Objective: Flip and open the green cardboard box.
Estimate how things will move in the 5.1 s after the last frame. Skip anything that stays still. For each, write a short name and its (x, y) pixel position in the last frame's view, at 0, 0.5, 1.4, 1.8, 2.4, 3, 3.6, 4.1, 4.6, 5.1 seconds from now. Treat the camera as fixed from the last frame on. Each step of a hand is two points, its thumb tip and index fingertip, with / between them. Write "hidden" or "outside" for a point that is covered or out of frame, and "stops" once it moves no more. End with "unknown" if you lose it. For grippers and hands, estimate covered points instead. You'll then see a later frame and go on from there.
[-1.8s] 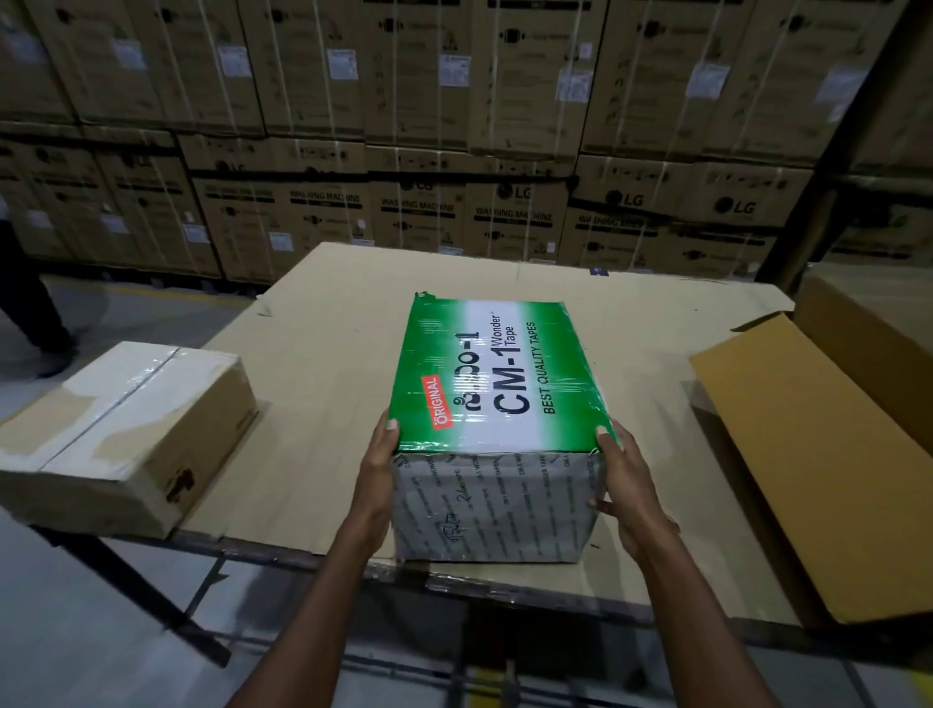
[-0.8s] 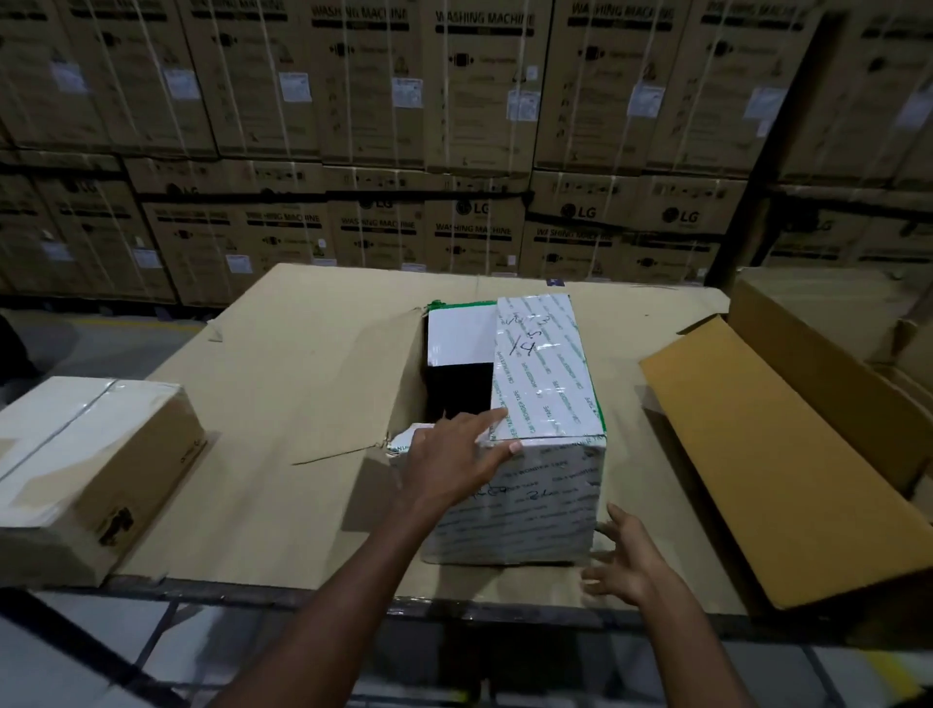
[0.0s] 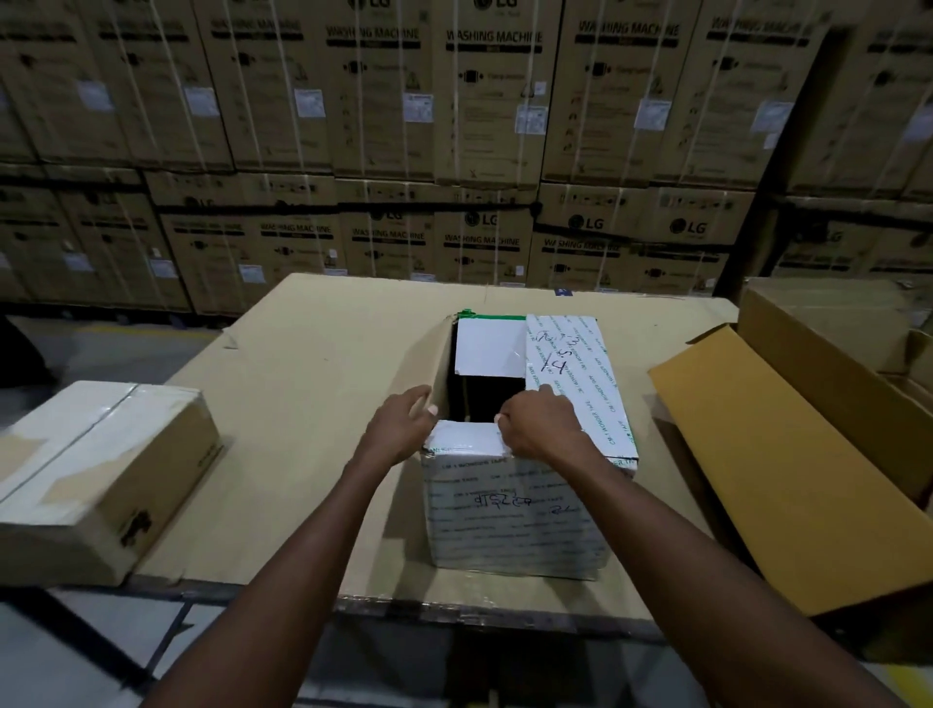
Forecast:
green and white printed cardboard box: (522, 445) (525, 440) (529, 441) (528, 444) (535, 445) (538, 444) (532, 444) (525, 431) (520, 422) (520, 434)
left hand: (436, 407)/(430, 389) (435, 408)/(422, 393) (514, 402)/(516, 405) (524, 390)/(506, 405) (510, 352)/(497, 413) (518, 478)/(504, 497) (516, 414)/(510, 404) (511, 380)/(503, 333) (502, 330)/(494, 295) (501, 334)/(491, 316)
right hand: (505, 411)/(506, 418) (616, 328)/(630, 339) (637, 407)/(630, 399) (623, 403)/(617, 394) (621, 370)/(597, 406) (568, 483)/(563, 490) (547, 418)/(546, 399) (540, 391)/(547, 338) (538, 329)/(543, 290) (540, 339)/(546, 319)

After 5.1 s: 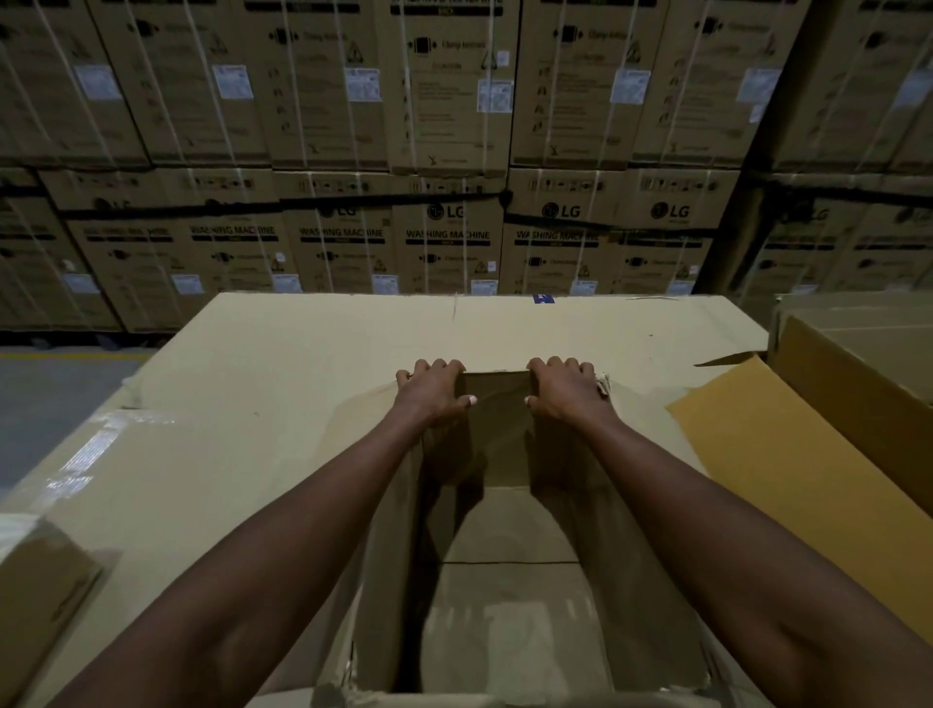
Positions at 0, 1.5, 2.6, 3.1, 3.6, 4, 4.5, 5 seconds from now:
green and white printed cardboard box: (507, 540) (519, 604) (525, 592) (584, 650) outside outside hidden hidden
left hand: (474, 399)/(460, 370) (355, 531)/(376, 514) (398, 444)/(385, 454) (426, 454)/(417, 462) (477, 527)/(461, 547) (694, 501)/(630, 551) unknown
right hand: (526, 402)/(533, 370) (665, 437)/(637, 424) (646, 447)/(657, 445) (765, 473)/(762, 476) outside outside unknown

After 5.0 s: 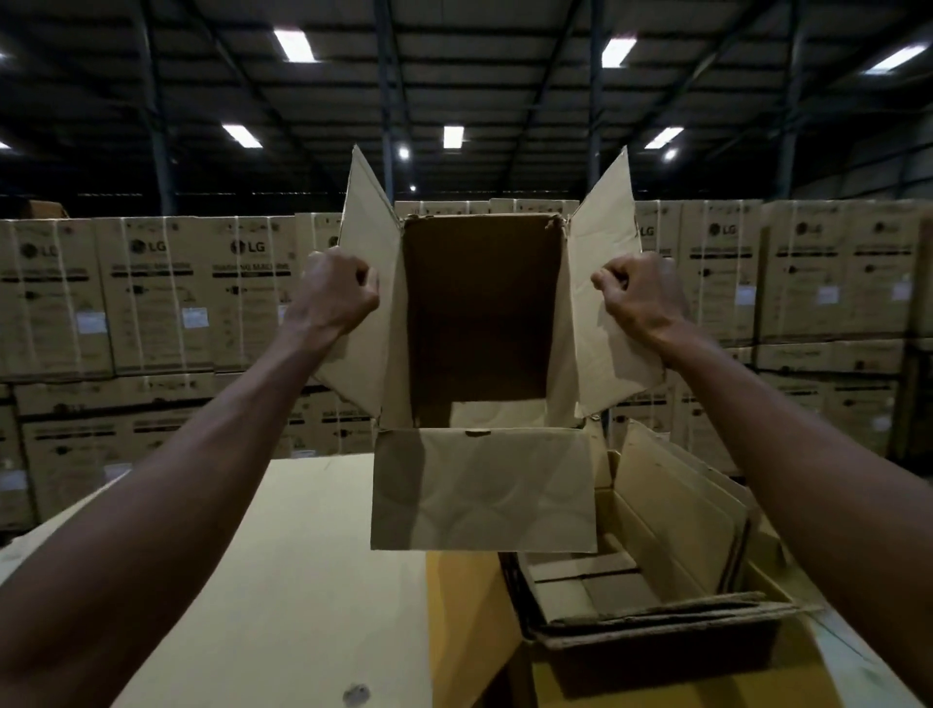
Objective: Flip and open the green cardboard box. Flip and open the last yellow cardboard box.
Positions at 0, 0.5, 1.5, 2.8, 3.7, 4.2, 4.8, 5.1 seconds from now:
green and white printed cardboard box: (484, 358) (588, 373) (610, 495) (602, 517) (598, 520) (589, 512) (589, 512) hidden
left hand: (374, 273)/(371, 299) (495, 289)/(489, 307) (528, 408)/(527, 419) (517, 434)/(518, 449) (502, 476)/(504, 494) (515, 488)/(524, 496) (319, 679)/(340, 676) outside
right hand: (600, 275)/(598, 278) (690, 277)/(686, 285) (683, 402)/(683, 409) (689, 434)/(687, 439) (700, 457)/(699, 468) (640, 470)/(632, 469) (429, 606)/(419, 611) outside

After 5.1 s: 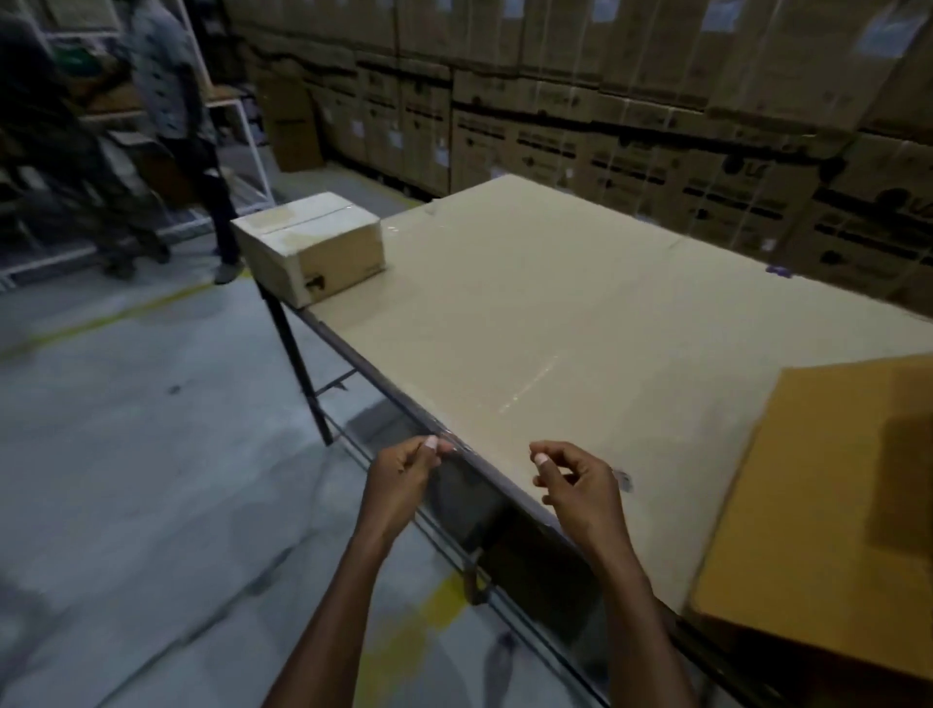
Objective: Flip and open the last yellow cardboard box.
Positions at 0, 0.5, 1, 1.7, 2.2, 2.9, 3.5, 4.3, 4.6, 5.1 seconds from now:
small yellowish cardboard box with white patches: (311, 245) (311, 245) (311, 245) (303, 242) (326, 250) (357, 262) (375, 259) (344, 234) (365, 261) (361, 256)
left hand: (432, 440)/(453, 452) (349, 375)/(360, 377) (295, 267)/(303, 272) (252, 219)/(255, 210) (275, 231)/(281, 222) (310, 259)/(312, 233) (305, 257)/(330, 281) (296, 222)/(306, 215) (302, 259)/(311, 270) (326, 218)/(335, 219)
right hand: (543, 460)/(530, 451) (409, 361)/(402, 352) (346, 286)/(343, 283) (298, 234)/(317, 228) (326, 250)/(345, 240) (358, 277)/(352, 291) (359, 226)/(377, 232) (307, 208)/(321, 198) (301, 247)/(302, 238) (365, 240)/(380, 228)

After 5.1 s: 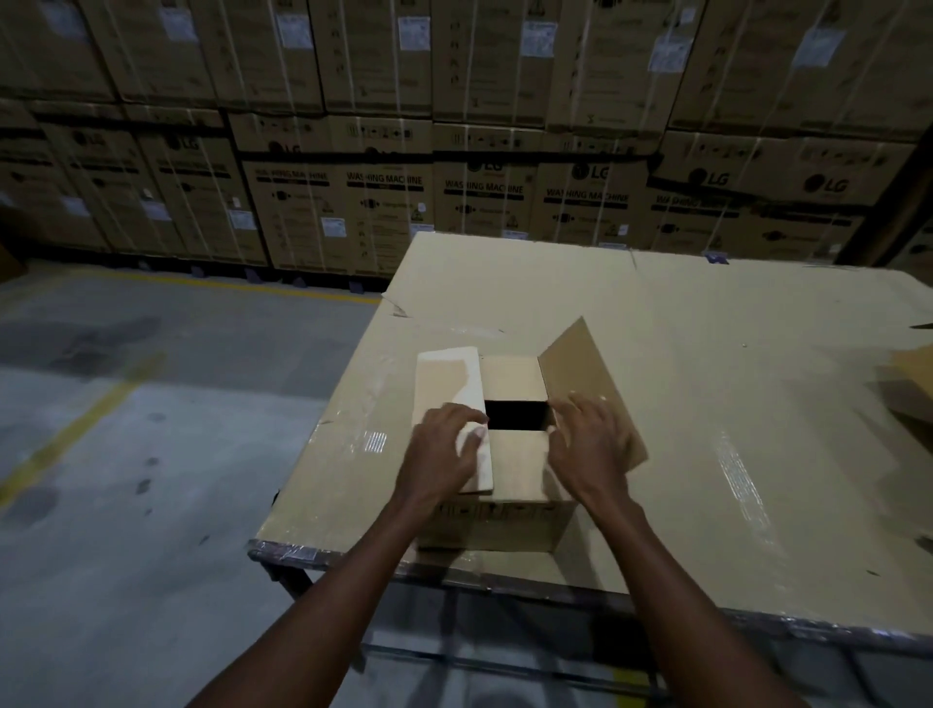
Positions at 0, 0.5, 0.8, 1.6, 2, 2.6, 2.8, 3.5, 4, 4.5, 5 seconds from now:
small yellowish cardboard box with white patches: (499, 445) (496, 448) (494, 450) (489, 446) (488, 452) (484, 461) (486, 462) (481, 442) stops
left hand: (478, 430)/(484, 421) (524, 448)/(524, 442) (476, 382)/(475, 386) (427, 434)/(422, 423) (432, 404)/(445, 455) (471, 494)/(466, 515) (476, 443)/(475, 458) (462, 356)/(457, 314) (465, 365)/(456, 350) (385, 404)/(390, 394) (410, 390)/(404, 412)
right hand: (556, 432)/(554, 403) (565, 435)/(559, 443) (570, 431)/(569, 433) (555, 432)/(554, 429) (579, 409)/(557, 432) (526, 537)/(509, 504) (519, 522)/(502, 486) (514, 468)/(513, 445) (532, 458)/(529, 437) (599, 418)/(590, 410) (551, 391)/(548, 392)

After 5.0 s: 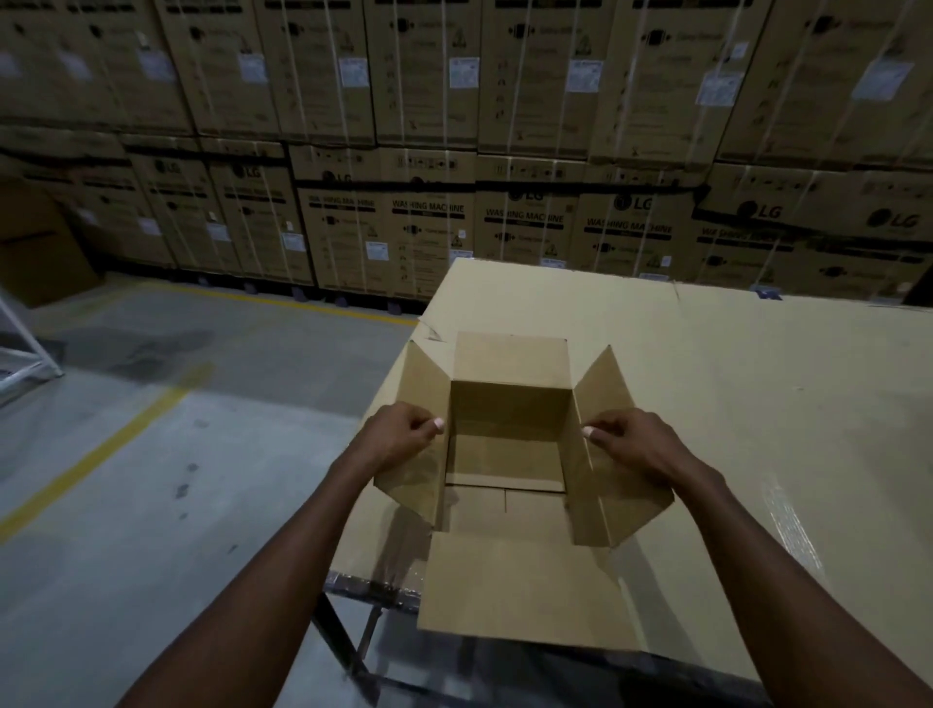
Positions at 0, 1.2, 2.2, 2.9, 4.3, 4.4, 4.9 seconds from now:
small yellowish cardboard box with white patches: (510, 474) outside hidden hidden outside outside outside
left hand: (440, 418)/(433, 440) (877, 553)/(830, 572) unknown
right hand: (586, 428)/(582, 429) outside unknown

